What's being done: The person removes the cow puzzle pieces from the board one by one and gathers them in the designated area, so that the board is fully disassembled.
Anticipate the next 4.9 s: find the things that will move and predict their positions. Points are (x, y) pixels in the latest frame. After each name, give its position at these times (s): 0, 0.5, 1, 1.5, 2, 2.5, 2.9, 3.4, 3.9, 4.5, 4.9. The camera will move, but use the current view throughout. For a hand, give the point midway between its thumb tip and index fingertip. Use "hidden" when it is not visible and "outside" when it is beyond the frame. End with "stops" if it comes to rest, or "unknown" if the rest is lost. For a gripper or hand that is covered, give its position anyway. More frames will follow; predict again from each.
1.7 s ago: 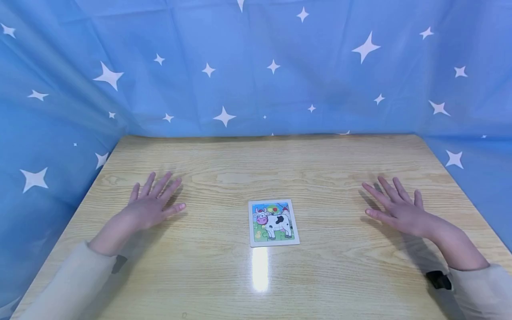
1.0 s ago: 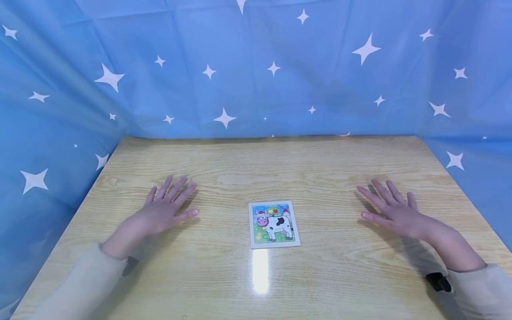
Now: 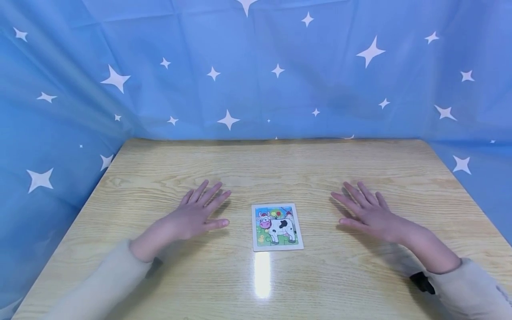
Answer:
left hand: (234, 206) (247, 211) (256, 215) (262, 216) stops
right hand: (342, 207) (329, 210) (315, 214) (304, 215) (290, 216) (278, 218) (272, 218) (270, 220) stops

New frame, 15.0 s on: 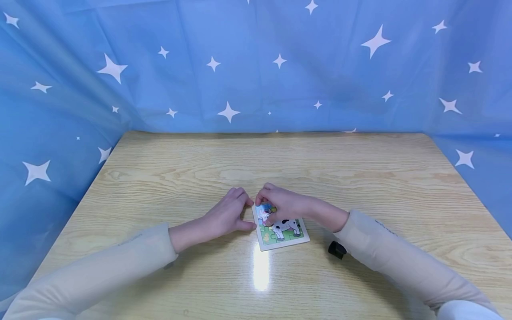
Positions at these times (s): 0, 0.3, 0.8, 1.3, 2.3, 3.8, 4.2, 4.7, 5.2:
blue corner puzzle piece with cow horns: (264, 211) (263, 210) (266, 212) (276, 207) (310, 203) (330, 200) stops
right hand: (267, 216) (267, 216) (271, 210) (285, 204) (316, 198) (338, 194) (336, 193) (323, 194) (311, 198)

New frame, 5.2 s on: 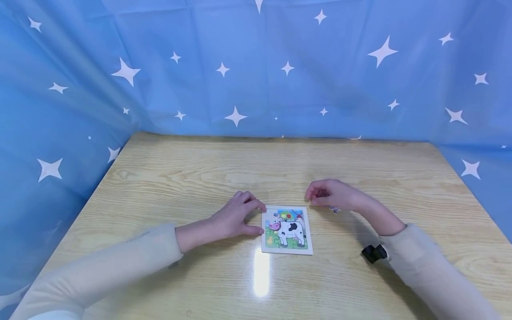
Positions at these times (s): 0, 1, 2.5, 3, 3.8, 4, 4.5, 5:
blue edge puzzle piece with yellow and red shapes: (286, 215) (286, 215) (283, 213) (282, 212) (281, 215) (282, 214) (291, 213) (308, 206)
right hand: (315, 203) (296, 211) (286, 219) (286, 219) (286, 218) (288, 217) (297, 212) (312, 208)

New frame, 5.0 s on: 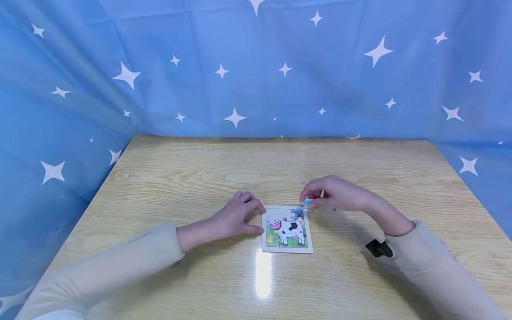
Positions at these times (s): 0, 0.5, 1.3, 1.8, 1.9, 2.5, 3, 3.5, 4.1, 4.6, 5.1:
blue edge puzzle piece with yellow and red shapes: (307, 204) (324, 201) (345, 203) (352, 202) (352, 202) (351, 204) (350, 206) (350, 206) hidden hidden hidden
right hand: (311, 206) (327, 203) (349, 201) (353, 200) (353, 201) (354, 202) (352, 201) (339, 204) (323, 208) (311, 212) (304, 216)

